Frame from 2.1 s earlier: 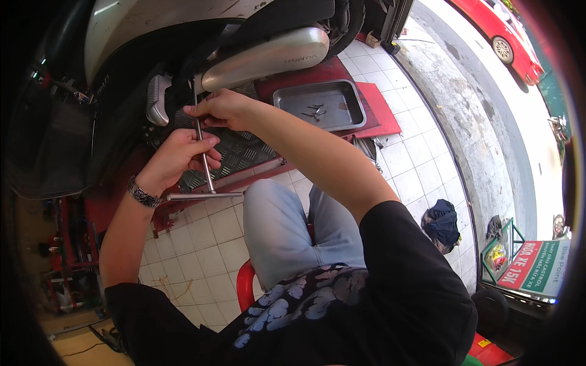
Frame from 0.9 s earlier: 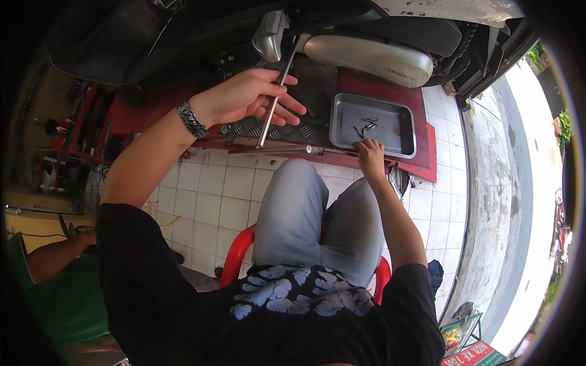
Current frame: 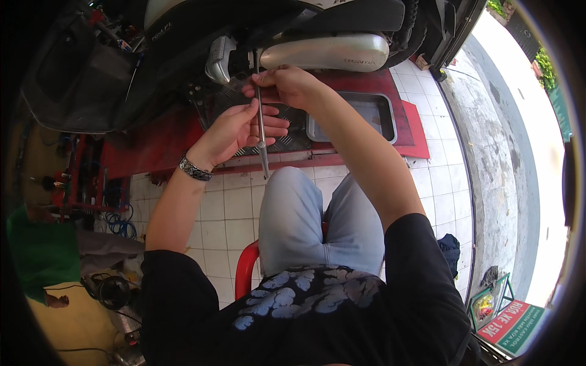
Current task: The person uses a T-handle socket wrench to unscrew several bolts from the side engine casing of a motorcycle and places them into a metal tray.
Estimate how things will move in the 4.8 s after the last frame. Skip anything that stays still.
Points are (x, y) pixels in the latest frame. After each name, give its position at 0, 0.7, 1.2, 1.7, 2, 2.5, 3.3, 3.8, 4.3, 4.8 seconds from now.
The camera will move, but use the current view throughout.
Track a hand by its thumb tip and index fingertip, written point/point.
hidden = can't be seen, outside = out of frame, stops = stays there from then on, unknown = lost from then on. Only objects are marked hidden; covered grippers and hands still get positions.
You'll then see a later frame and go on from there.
T-handle socket wrench: (261, 119) (265, 128) (276, 112) (265, 129) (262, 127) (256, 131) (260, 124) (255, 131) stops
left hand: (252, 99)/(275, 108) (222, 139)/(222, 138) (277, 110)/(285, 120) (275, 117)/(275, 125) (266, 110)/(274, 115) (266, 106)/(270, 109) (268, 90)/(280, 99) (262, 111)/(268, 111) (262, 111)/(265, 106) (265, 111)/(269, 111)

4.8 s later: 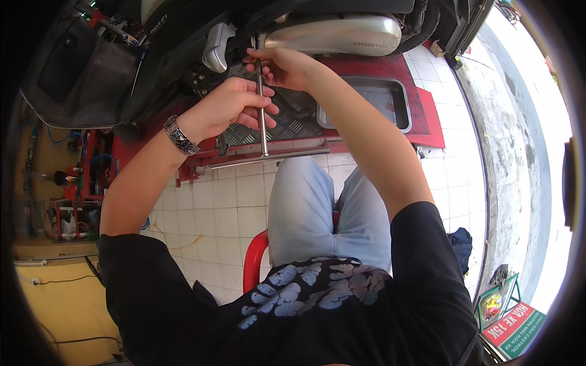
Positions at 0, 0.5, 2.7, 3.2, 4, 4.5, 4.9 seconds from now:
T-handle socket wrench: (262, 119) (273, 117) (272, 130) stops

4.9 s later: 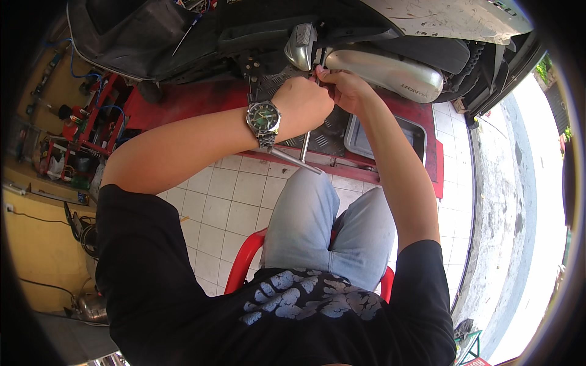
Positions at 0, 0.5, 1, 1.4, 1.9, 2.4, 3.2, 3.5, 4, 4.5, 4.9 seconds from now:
T-handle socket wrench: (308, 135) (308, 136) (308, 128) (321, 119) (306, 119) (321, 114) (290, 117) (298, 121) (309, 120) (322, 124) (312, 123)
left hand: (314, 114)/(305, 111) (316, 113)/(303, 110) (319, 108)/(306, 123) (322, 85)/(328, 111) (279, 178)/(263, 119) (335, 176)/(342, 139) (279, 159)/(263, 132) (274, 156)/(285, 144) (286, 148)/(289, 163) (326, 102)/(330, 111) (323, 102)/(329, 110)
right hand: (316, 68)/(314, 73) (317, 69)/(314, 73) (313, 67)/(311, 74) (326, 64)/(314, 67) (308, 68)/(309, 74) (305, 56)/(314, 75) (304, 74)/(300, 77) (309, 71)/(302, 77) (315, 74)/(313, 81) stops

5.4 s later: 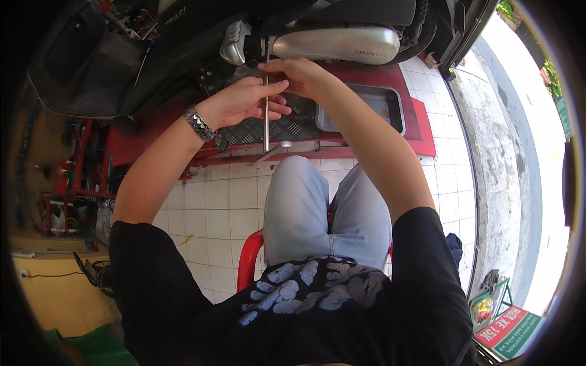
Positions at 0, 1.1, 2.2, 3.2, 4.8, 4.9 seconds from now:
T-handle socket wrench: (266, 114) (256, 154) (288, 168) (316, 150) (294, 173) (292, 175)
left hand: (284, 81)/(287, 93) (263, 154)/(266, 163) (294, 169)/(298, 177) (317, 127)/(327, 133) (296, 154)/(302, 159) (295, 157)/(301, 162)
right hand: (263, 63)/(260, 68) (266, 37)/(273, 35) (377, 122)/(378, 120) (333, 196)/(336, 193) (361, 114)/(361, 110) (363, 113)/(362, 109)

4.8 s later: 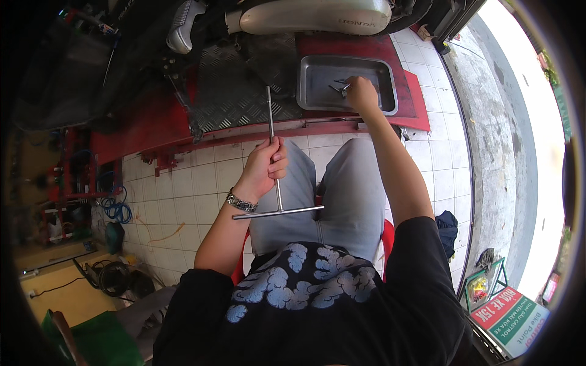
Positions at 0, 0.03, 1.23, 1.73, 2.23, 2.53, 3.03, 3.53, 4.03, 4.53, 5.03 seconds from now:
T-handle socket wrench: (274, 160) (272, 162) (284, 162) (287, 163) (280, 158) (249, 121) (229, 93) (226, 89) (224, 93) stops
small metal bolt: hidden hidden (292, 90) (296, 87) (292, 74) (245, 26) hidden hidden hidden hidden hidden
left hand: (275, 139)/(282, 144) (274, 141)/(281, 147) (289, 165)/(295, 174) (292, 168)/(297, 180) (281, 157)/(287, 169) (249, 107)/(260, 115) (230, 67)/(237, 73) (226, 65)/(230, 68) (223, 50)/(227, 53) (229, 46)/(234, 49) (151, 124)/(179, 93)
right hand: (347, 89)/(347, 84) (349, 87)/(349, 83) (297, 90)/(292, 91) (300, 91)/(293, 94) (294, 82)/(286, 85) (251, 33)/(243, 39) (236, 12)/(227, 17) (232, 8)/(228, 12) (249, 21)/(243, 28) (260, 170)/(255, 133) (227, 145)/(223, 125)

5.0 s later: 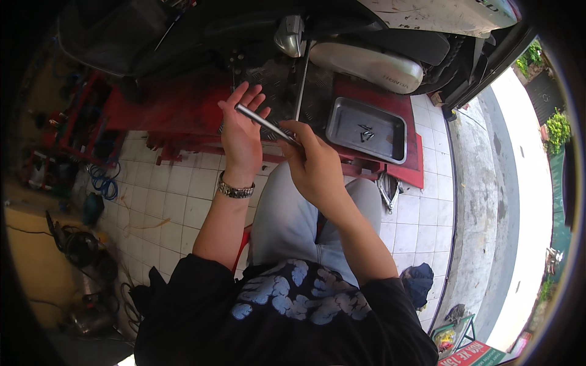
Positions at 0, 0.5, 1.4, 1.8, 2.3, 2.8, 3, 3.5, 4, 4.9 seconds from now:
left hand: (219, 100)/(247, 85) (254, 148)/(271, 142) (244, 137)/(263, 123) (292, 92)/(320, 103) (292, 96)/(308, 100) (286, 95)/(308, 95) (289, 90)/(316, 95) (282, 97)/(306, 95) (291, 101)/(308, 93) (288, 101)/(305, 94)
right hand: (286, 145)/(289, 126) (307, 128)/(291, 111) (291, 67)/(296, 69) (305, 70)/(300, 73) (304, 60)/(297, 63) (307, 54)/(300, 61) (305, 55)/(299, 59) (307, 55)/(303, 55) (306, 49)/(297, 51) (306, 53)/(300, 56)

